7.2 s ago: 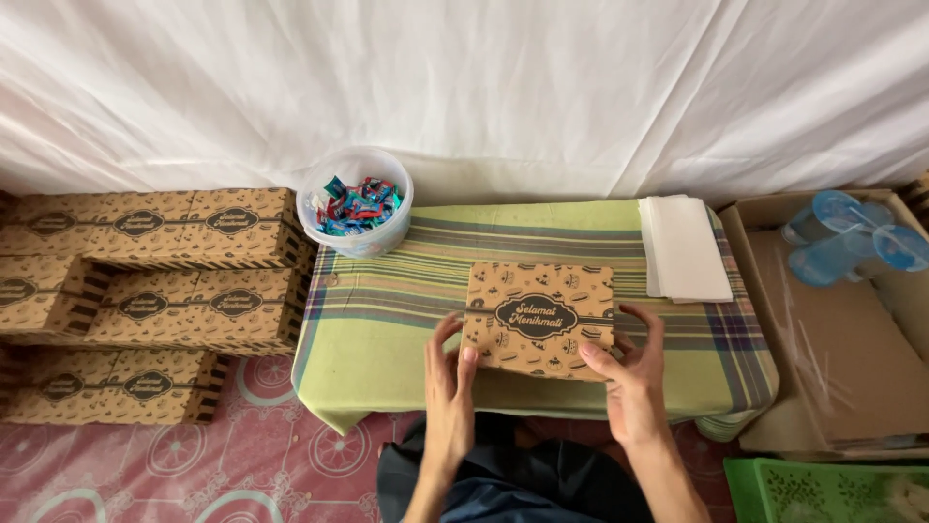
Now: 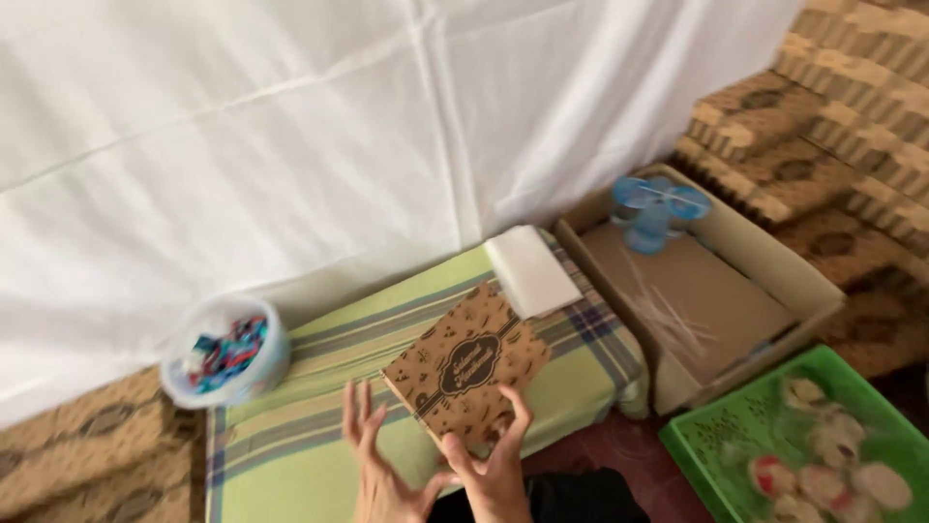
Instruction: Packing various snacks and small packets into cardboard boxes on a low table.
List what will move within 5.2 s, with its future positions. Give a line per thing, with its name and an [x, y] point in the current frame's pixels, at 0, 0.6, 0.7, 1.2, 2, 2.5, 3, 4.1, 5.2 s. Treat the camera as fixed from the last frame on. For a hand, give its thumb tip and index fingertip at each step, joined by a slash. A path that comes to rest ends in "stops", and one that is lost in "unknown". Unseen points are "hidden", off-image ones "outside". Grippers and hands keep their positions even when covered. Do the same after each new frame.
printed cardboard snack box (empty): [467, 369] [434, 369] [434, 365] [436, 366] [426, 356] [424, 360] [424, 357] [418, 351] [414, 355]
right hand: [453, 442]/[508, 388] [508, 365]/[498, 320] [493, 395]/[487, 317] [472, 398]/[497, 306] [481, 409]/[477, 351] [474, 408]/[479, 357] [474, 404]/[480, 356] [480, 386]/[473, 342] [355, 456]/[397, 457]

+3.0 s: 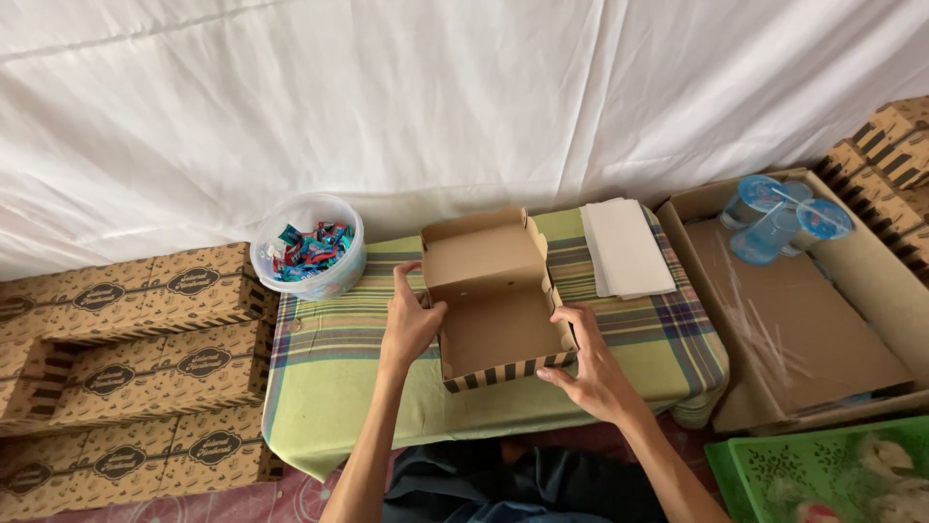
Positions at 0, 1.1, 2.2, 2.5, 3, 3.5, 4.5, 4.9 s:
printed cardboard snack box (empty): [495, 309] [490, 301] [474, 312] [466, 311] [469, 313] [479, 309] stops
left hand: [434, 307]/[422, 265] [442, 334]/[430, 276] [433, 319]/[436, 278] stops
right hand: [534, 369]/[552, 323] [554, 353]/[554, 308] [417, 384]/[452, 396] [425, 370]/[467, 384] [519, 272]/[532, 291] [553, 288]/[566, 289] [563, 353]/[577, 287] [561, 336]/[576, 284]

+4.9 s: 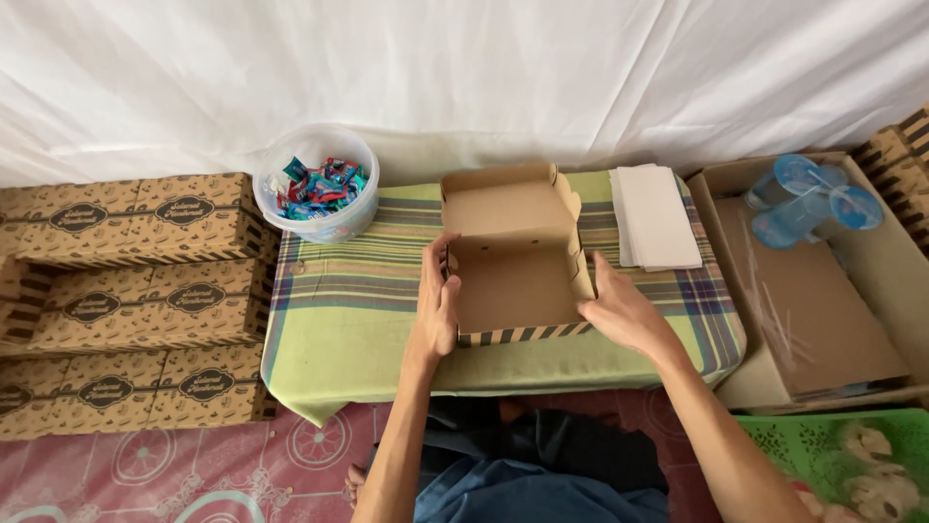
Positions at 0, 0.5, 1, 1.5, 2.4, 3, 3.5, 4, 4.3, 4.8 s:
white paper napkin: [658, 218] [658, 218] [658, 218] [652, 216] [668, 218] [540, 258] [564, 251] [564, 266] [533, 266] [541, 273]
left hand: [452, 274]/[459, 233] [452, 274]/[461, 234] [455, 273]/[459, 234] [455, 272]/[460, 232] [483, 280]/[484, 257] [516, 294]/[528, 283] [535, 302]/[548, 297] [514, 287]/[529, 278] [463, 255]/[479, 252] [488, 258]/[481, 257]
right hand: [581, 306]/[599, 254] [592, 312]/[598, 245] [579, 309]/[599, 250] [655, 271]/[651, 238] [701, 271]/[697, 260] [543, 341]/[537, 314] [546, 295]/[565, 266] [563, 283]/[568, 261] [597, 264]/[601, 247] [610, 264]/[604, 245]

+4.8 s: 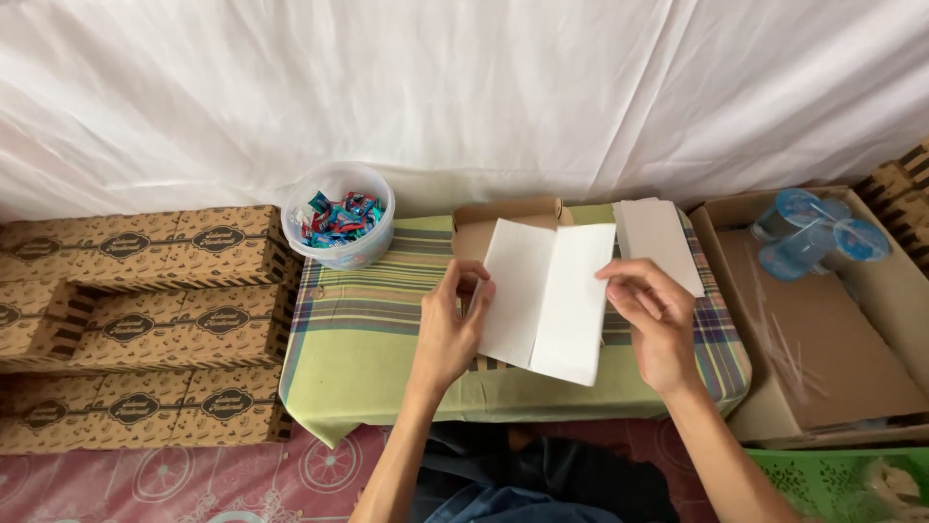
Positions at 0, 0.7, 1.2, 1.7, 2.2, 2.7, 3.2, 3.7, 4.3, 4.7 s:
printed cardboard snack box (empty): [486, 240] [486, 240] [486, 240] [486, 240] [486, 240] [486, 240] [524, 286] stops
white paper napkin: [544, 298] [548, 284] [529, 309] [520, 296] [523, 300] [525, 302] [523, 301] [525, 294] [527, 302] [524, 302]
left hand: [493, 284]/[487, 282] [496, 341]/[514, 304] [497, 315]/[504, 298] [552, 349]/[541, 321] [546, 368]/[535, 343] [484, 292]/[480, 276] [482, 308]/[468, 285] [478, 305]/[469, 284] stops
right hand: [609, 288]/[603, 271] [583, 303]/[567, 268] [557, 269]/[552, 269] [542, 274]/[544, 273] [542, 276]/[547, 273] [548, 277]/[552, 274] [549, 278]/[554, 272] [497, 313]/[483, 290] [496, 339]/[495, 318] [498, 322]/[490, 298]

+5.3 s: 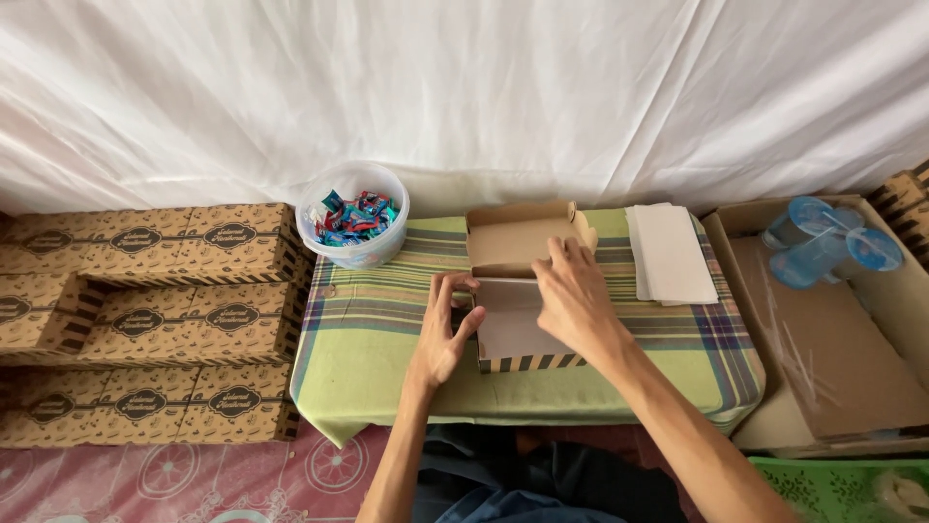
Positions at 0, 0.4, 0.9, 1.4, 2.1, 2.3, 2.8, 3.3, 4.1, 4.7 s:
sealed blue plastic water cup: [807, 260] [807, 260] [807, 260] [807, 260] [807, 260] [807, 260] [807, 260] [807, 260] [807, 260] [829, 279]
right hand: [551, 290]/[542, 272] [567, 277]/[559, 276] [533, 277]/[540, 277] [533, 267]/[530, 238] [495, 330]/[522, 324] [499, 340]/[526, 336] [497, 339]/[523, 334] [507, 334]/[518, 327] [814, 295]/[826, 245] [809, 303]/[840, 259]

